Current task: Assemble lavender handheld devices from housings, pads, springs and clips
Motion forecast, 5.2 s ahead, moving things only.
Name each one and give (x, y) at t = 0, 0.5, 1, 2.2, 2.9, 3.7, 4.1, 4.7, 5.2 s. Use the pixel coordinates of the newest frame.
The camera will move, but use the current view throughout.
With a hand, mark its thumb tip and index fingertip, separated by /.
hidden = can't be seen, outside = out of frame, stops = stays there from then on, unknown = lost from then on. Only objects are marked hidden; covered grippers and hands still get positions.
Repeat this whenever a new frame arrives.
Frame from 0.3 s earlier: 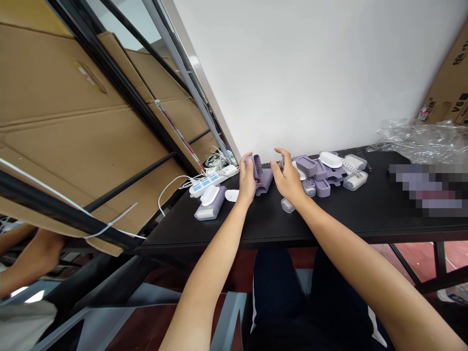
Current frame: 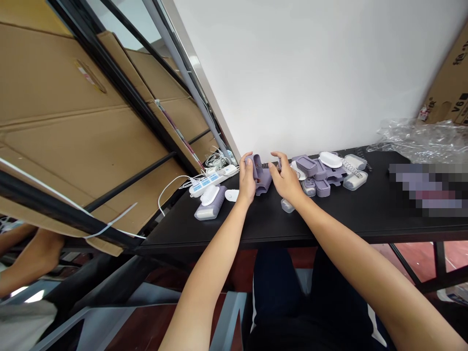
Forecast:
small lavender end sleeve: (256, 167) (241, 164) (264, 179) (282, 149) (301, 135) (311, 129) (307, 132) stops
metal coil spring with clip: (267, 164) (258, 163) (280, 203) (264, 161) (271, 141) (281, 144) (280, 149) stops
lavender housing with fitted pad and cap: (210, 203) (210, 203) (210, 203) (225, 174) (248, 170) (253, 172) (254, 173) stops
left hand: (248, 158)/(251, 154) (232, 154)/(241, 159) (265, 164)/(270, 167) (233, 183)/(220, 159) (257, 179)/(242, 153) (261, 185)/(251, 156) (262, 185)/(252, 157) stops
right hand: (272, 163)/(273, 153) (278, 149)/(267, 162) (262, 162)/(264, 172) (281, 148)/(289, 153) (298, 137)/(304, 134) (312, 128)/(311, 132) (305, 133)/(309, 134) (305, 133)/(308, 132) (303, 136)/(310, 128)

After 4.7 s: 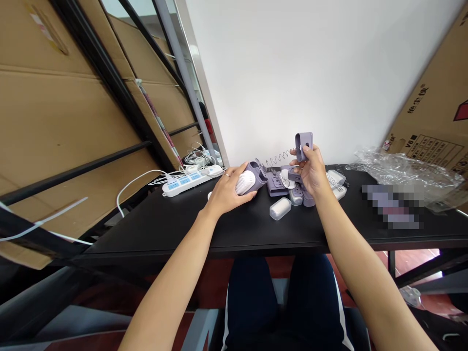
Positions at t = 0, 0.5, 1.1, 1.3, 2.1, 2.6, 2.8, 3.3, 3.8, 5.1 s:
small lavender end sleeve: (304, 145) (303, 145) (302, 145) (302, 144) (302, 144) (300, 144) (299, 144) (294, 148) (289, 155) (271, 167)
left hand: (253, 192)/(247, 163) (254, 193)/(248, 164) (254, 193)/(249, 165) (253, 194)/(249, 165) (254, 197)/(255, 167) (254, 197)/(256, 169) (255, 197)/(256, 172) (255, 196)/(254, 171) (256, 196)/(251, 168) (258, 194)/(252, 166)
right hand: (304, 146)/(304, 146) (301, 148)/(306, 142) (299, 149)/(305, 141) (299, 149)/(306, 140) (298, 150)/(304, 136) (297, 151)/(303, 137) (296, 151)/(302, 137) (293, 152)/(296, 142) (283, 160)/(288, 145) (267, 174)/(270, 155)

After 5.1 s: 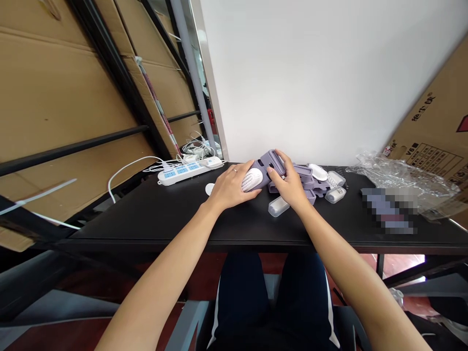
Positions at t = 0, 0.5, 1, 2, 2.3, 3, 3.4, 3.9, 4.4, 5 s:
small lavender end sleeve: (273, 163) (274, 162) (272, 163) (271, 163) (265, 154) hidden hidden hidden hidden hidden
lavender housing with fitted pad and cap: (254, 176) (255, 177) (255, 176) (257, 175) (251, 167) (200, 174) (207, 173) (216, 179) (207, 183) (207, 183)
perforated lavender housing: hidden hidden hidden hidden hidden (251, 179) (251, 179) (251, 179) (257, 175) (234, 154)
left hand: (258, 189)/(253, 161) (257, 187)/(253, 160) (257, 186)/(253, 159) (258, 188)/(255, 160) (252, 179)/(242, 151) (210, 176)/(194, 161) (214, 178)/(200, 163) (223, 179)/(211, 167) (261, 180)/(253, 167) (231, 147)/(234, 148)
right hand: (269, 169)/(274, 151) (270, 169)/(276, 149) (268, 169)/(272, 150) (266, 171)/(270, 152) (272, 167)/(272, 149) (277, 165)/(276, 154) (300, 156)/(295, 149) (301, 156)/(295, 150) (292, 159)/(287, 156) (277, 199)/(266, 191)

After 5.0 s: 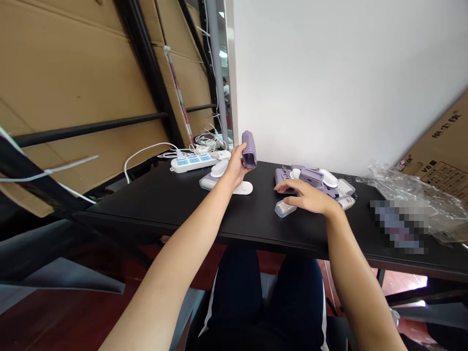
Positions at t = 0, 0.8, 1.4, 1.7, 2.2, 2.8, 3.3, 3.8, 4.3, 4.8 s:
perforated lavender housing: (249, 149) (243, 144) (239, 145) (240, 148) (262, 148) (281, 165) (275, 160) (272, 159) stops
white roller: (285, 207) (263, 197) (259, 204) (254, 207) (288, 155) (295, 151) (299, 152) (292, 156) (289, 156) (285, 157)
clear plastic cap: (284, 208) (262, 196) (260, 190) (264, 191) stops
left hand: (245, 142)/(247, 143) (239, 137)/(247, 143) (235, 137)/(244, 143) (236, 137)/(246, 145) (271, 159)/(260, 138) (282, 180)/(277, 149) (270, 171)/(275, 147) stops
right hand: (284, 199)/(274, 190) (263, 201)/(257, 189) (253, 192)/(254, 186) (251, 205)/(251, 201) (284, 160)/(288, 148) (297, 157)/(301, 149) (293, 159)/(297, 152) (290, 157)/(289, 155) (285, 160)/(284, 155) (284, 163)/(280, 155)

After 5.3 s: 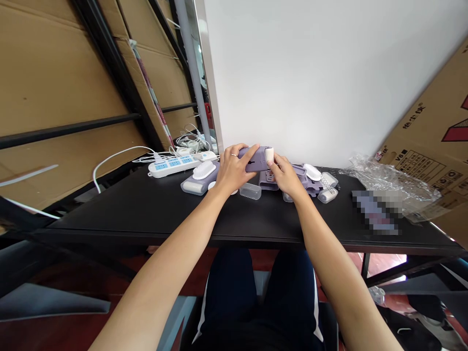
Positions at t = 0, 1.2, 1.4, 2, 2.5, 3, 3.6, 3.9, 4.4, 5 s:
perforated lavender housing: (253, 159) (227, 143) (230, 144) (251, 156) (257, 160) (256, 161) (254, 159) (223, 147) (223, 145) (218, 150)
white roller: (269, 155) (228, 128) (231, 129) (263, 151) (269, 155) (269, 156) (268, 154) (213, 124) (212, 128) (208, 134)
clear plastic cap: (250, 191) (246, 189) (247, 186) (278, 151) (273, 155) (271, 157) (269, 155) (213, 123) (212, 128) (208, 134)
white oval brush pad: (214, 187) (214, 187) (214, 187) (214, 187) (214, 187) (214, 187) (214, 187) (214, 187) (227, 188) (237, 180)
left hand: (254, 168)/(257, 145) (237, 151)/(215, 128) (239, 152)/(218, 129) (257, 169)/(250, 141) (260, 172)/(257, 145) (260, 172)/(258, 147) (260, 169)/(253, 143) (225, 137)/(225, 136) (207, 133)/(231, 140) (197, 138)/(223, 146)
right hand: (267, 160)/(263, 153) (248, 189)/(246, 183) (250, 191)/(244, 179) (279, 153)/(285, 142) (271, 157)/(275, 146) (268, 159)/(273, 147) (266, 159)/(273, 147) (255, 171)/(253, 167) (225, 189)/(231, 184) (247, 187)/(242, 181)

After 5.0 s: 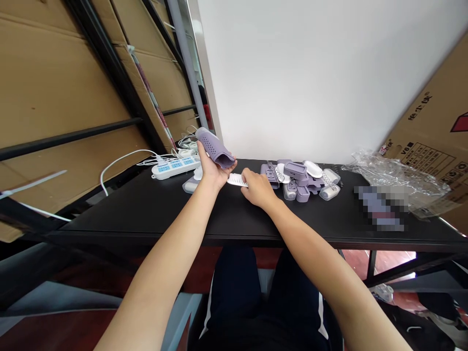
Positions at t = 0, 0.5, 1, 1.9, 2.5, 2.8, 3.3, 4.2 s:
perforated lavender housing: (216, 150) (232, 154) (245, 159) (246, 159) (246, 159) (244, 158) (247, 159) (249, 154)
white roller: (206, 135) (225, 137) hidden hidden (246, 142) (245, 140) (248, 141) (249, 136)
clear plastic cap: (205, 135) (224, 137) (247, 140) (247, 142) (246, 142) (245, 139) (248, 140) (249, 135)
white oval brush pad: (237, 179) (262, 159) (257, 162) (256, 164) (246, 161) (244, 159) (246, 160) (249, 154)
left hand: (196, 140)/(222, 147) (231, 147)/(231, 147) (240, 146)/(248, 146) (250, 154)/(249, 143) (240, 150)/(245, 153) (239, 148)/(245, 152) (241, 149)/(249, 152) (239, 146)/(250, 150)
right hand: (247, 186)/(242, 180) (259, 165)/(263, 151) (258, 162)/(262, 152) (254, 165)/(261, 154) (243, 177)/(254, 149) (243, 175)/(252, 150) (244, 176)/(252, 152) (248, 170)/(256, 149)

